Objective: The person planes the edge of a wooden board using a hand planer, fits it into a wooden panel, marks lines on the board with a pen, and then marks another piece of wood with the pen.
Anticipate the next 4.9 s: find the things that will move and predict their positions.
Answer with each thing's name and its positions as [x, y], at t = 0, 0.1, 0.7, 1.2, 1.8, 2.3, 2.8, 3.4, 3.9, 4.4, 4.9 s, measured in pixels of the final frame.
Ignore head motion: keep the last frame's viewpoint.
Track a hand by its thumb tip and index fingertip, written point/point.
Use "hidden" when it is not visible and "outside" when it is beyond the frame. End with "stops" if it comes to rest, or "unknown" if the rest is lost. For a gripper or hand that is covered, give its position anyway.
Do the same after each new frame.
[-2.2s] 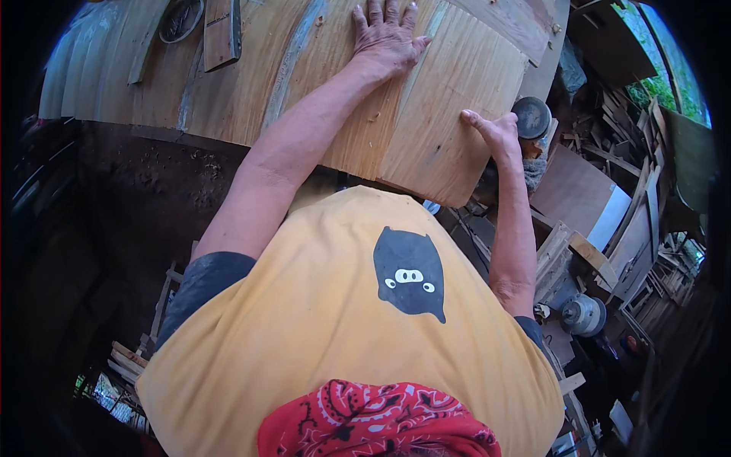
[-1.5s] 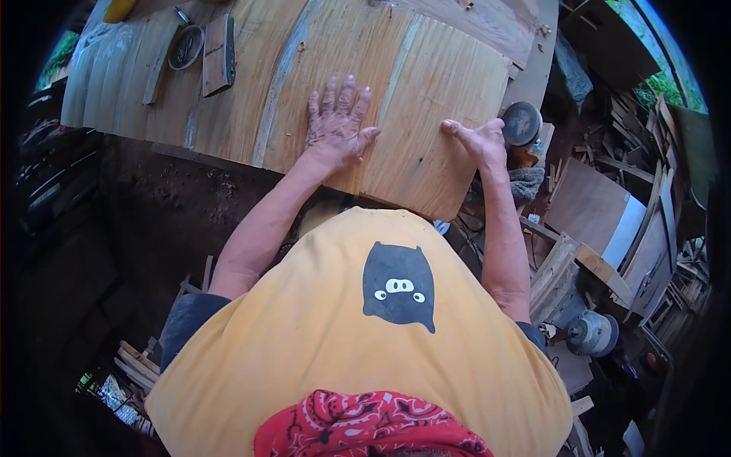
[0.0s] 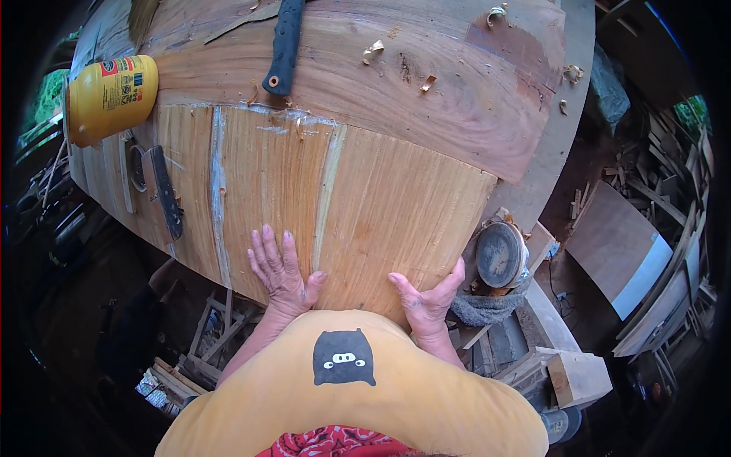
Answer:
light wooden board with a dark knot: [402, 225] [405, 223] [395, 243] [348, 302] [187, 329] [230, 299] [235, 295] [233, 292] [210, 305] [201, 347] [310, 342]
black wooden hand plane: [166, 192] [166, 192] [166, 192] [166, 192] [166, 192] [166, 191] [172, 181] [162, 165] [96, 278] [409, 299] [416, 286]
left hand: [322, 268]/[286, 230] [324, 266]/[288, 230] [326, 247]/[289, 212] [310, 386]/[297, 320] [220, 361]/[195, 342] [276, 343]/[254, 337] [281, 341]/[259, 337] [278, 340]/[255, 330] [252, 336]/[219, 331] [216, 363]/[211, 348] [320, 361]/[293, 344]
right hand: [393, 276]/[456, 250] [394, 274]/[457, 250] [412, 255]/[460, 238] [432, 266]/[414, 240] [200, 234]/[220, 209] [165, 209]/[176, 153] [186, 192]/[205, 174] [191, 178]/[170, 145] [80, 276]/[84, 253] [405, 315]/[417, 304] [393, 295]/[447, 288]

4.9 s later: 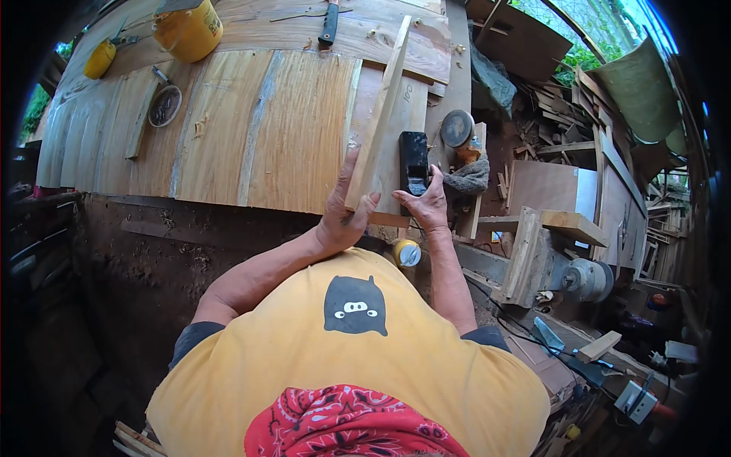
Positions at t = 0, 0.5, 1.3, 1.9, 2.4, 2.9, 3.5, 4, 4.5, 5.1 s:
light wooden board with a dark knot: [380, 114] [411, 125] [406, 135] [410, 135] [414, 125] [400, 128] [422, 126] [399, 109] [380, 136] [391, 154]
black wooden hand plane: [415, 163] [468, 91] [432, 56] [424, 44] outside [284, 84] outside [228, 121] [225, 134] [225, 134]
left hand: [373, 192]/[356, 147] [412, 208]/[406, 162] [418, 234]/[410, 172] [421, 227]/[414, 170] [421, 227]/[416, 172] [421, 217]/[420, 163] [424, 222]/[423, 170] [411, 226]/[414, 179] [372, 206]/[374, 195] [377, 215]/[380, 215]
right hand: [398, 188]/[435, 164] [460, 101]/[476, 101] [424, 68]/[441, 72] [417, 54]/[435, 54] outside [288, 104]/[319, 79] outside/[449, 7] [230, 140]/[252, 108] [428, 70]/[461, 69] [422, 138]/[418, 143]

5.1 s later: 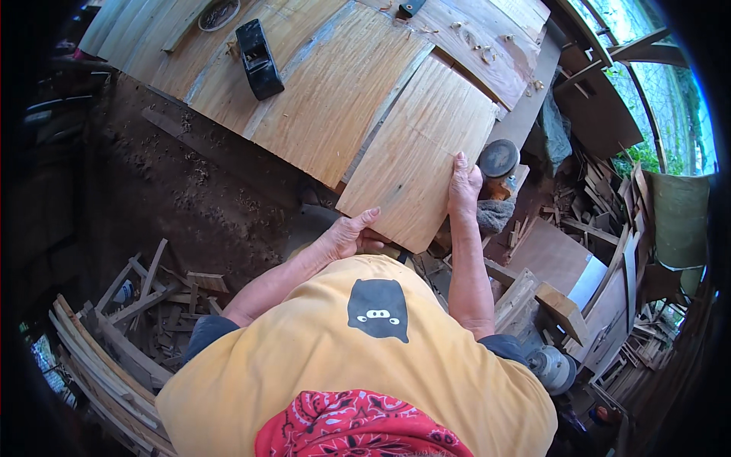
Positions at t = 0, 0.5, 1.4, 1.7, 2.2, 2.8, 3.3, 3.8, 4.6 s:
light wooden board with a dark knot: [420, 152] [429, 139] [411, 144] [425, 137] [429, 136] [417, 151] stops
left hand: [377, 206]/[382, 208] [355, 177]/[359, 200] [367, 119]/[355, 88] [404, 114]/[402, 75] [406, 102]/[402, 67] [396, 132]/[389, 92] [394, 131]/[387, 91] [394, 131]/[387, 91] [397, 130]/[395, 98]
right hand: [459, 150]/[454, 154] [455, 137]/[462, 151] [443, 135]/[466, 143] [438, 139]/[461, 149] [436, 138]/[458, 151] [428, 154]/[454, 166] [427, 154]/[453, 165] [427, 152]/[452, 165] [417, 61]/[431, 61]

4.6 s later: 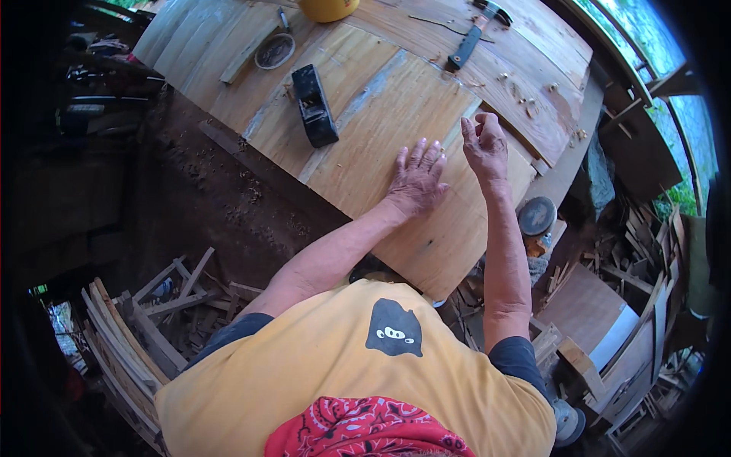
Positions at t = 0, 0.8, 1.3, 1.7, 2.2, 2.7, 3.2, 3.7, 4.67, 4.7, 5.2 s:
black and silver pen: [283, 18] [283, 9] [283, 5] [404, 119] [535, 224] [541, 194] [539, 191] [539, 191] [485, 263] [486, 260] [494, 253]
left hand: [443, 184]/[443, 153] [308, 19]/[303, 13] [286, 14]/[281, 19] [372, 134]/[390, 125] [465, 175]/[470, 131] [456, 176]/[461, 123] [456, 177]/[463, 123] unknown
right hand: [464, 118]/[478, 117] [461, 276]/[462, 282] [443, 275]/[446, 278] [402, 193]/[414, 185] [530, 195]/[530, 195] [528, 182]/[533, 180] [527, 180]/[532, 178] [529, 177]/[533, 177] [489, 244]/[494, 245] [486, 242]/[490, 245] [492, 223]/[488, 230]

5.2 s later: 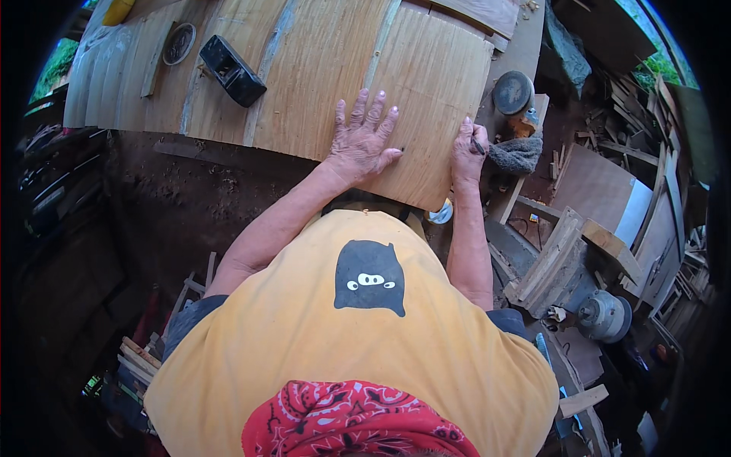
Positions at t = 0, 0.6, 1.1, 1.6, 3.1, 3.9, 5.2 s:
light wooden board with a dark knot: [423, 109] [423, 100] [411, 94] [419, 108] hidden hidden [421, 94]
black and silver pen: [477, 145] [493, 106] [488, 93] [504, 154] [481, 176] [484, 187] [495, 153]
left hand: [396, 150]/[394, 107] [406, 109]/[406, 71] [403, 97]/[404, 57] [405, 90]/[407, 50] unknown
right hand: [466, 116]/[464, 125] [477, 80]/[476, 92] [473, 71]/[469, 85] [487, 122]/[482, 117] [452, 165]/[451, 165] [457, 171]/[455, 167] [484, 138]/[486, 134]

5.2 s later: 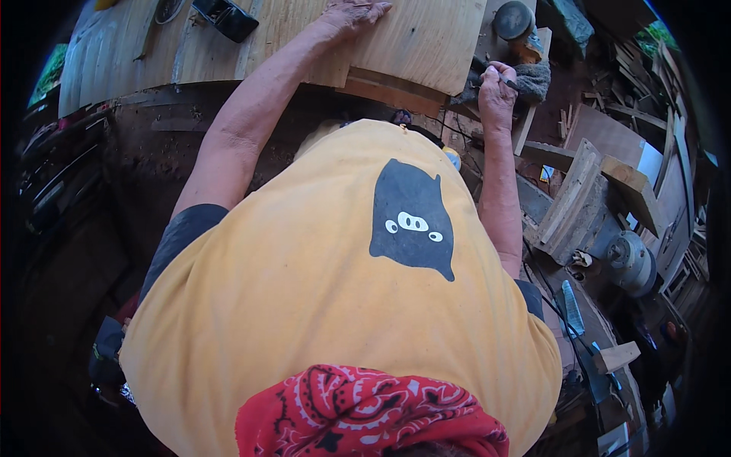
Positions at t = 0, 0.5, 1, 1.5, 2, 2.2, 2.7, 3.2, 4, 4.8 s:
light wooden board with a dark knot: [420, 25] [431, 16] [426, 20] [427, 10] [418, 26] [417, 26] [420, 21] [422, 21] [426, 14] [428, 19]
black and silver pen: [503, 79] [485, 26] [476, 25] [463, 33] [457, 56] [457, 52] [457, 43] [399, 22] [398, 23] [392, 17]
left hand: [386, 7]/outside [351, 24]/outside [363, 24]/outside [363, 28]/outside [372, 52]/[362, 12] [372, 49]/[363, 13] [381, 35]/[373, 4] outside outside outside
right hand: [489, 63]/[491, 62] [472, 18]/[484, 23] [467, 16]/[485, 25] [460, 12]/[481, 22] [451, 34]/[473, 41] [453, 29]/[474, 37] [443, 26]/[475, 32] outside outside outside

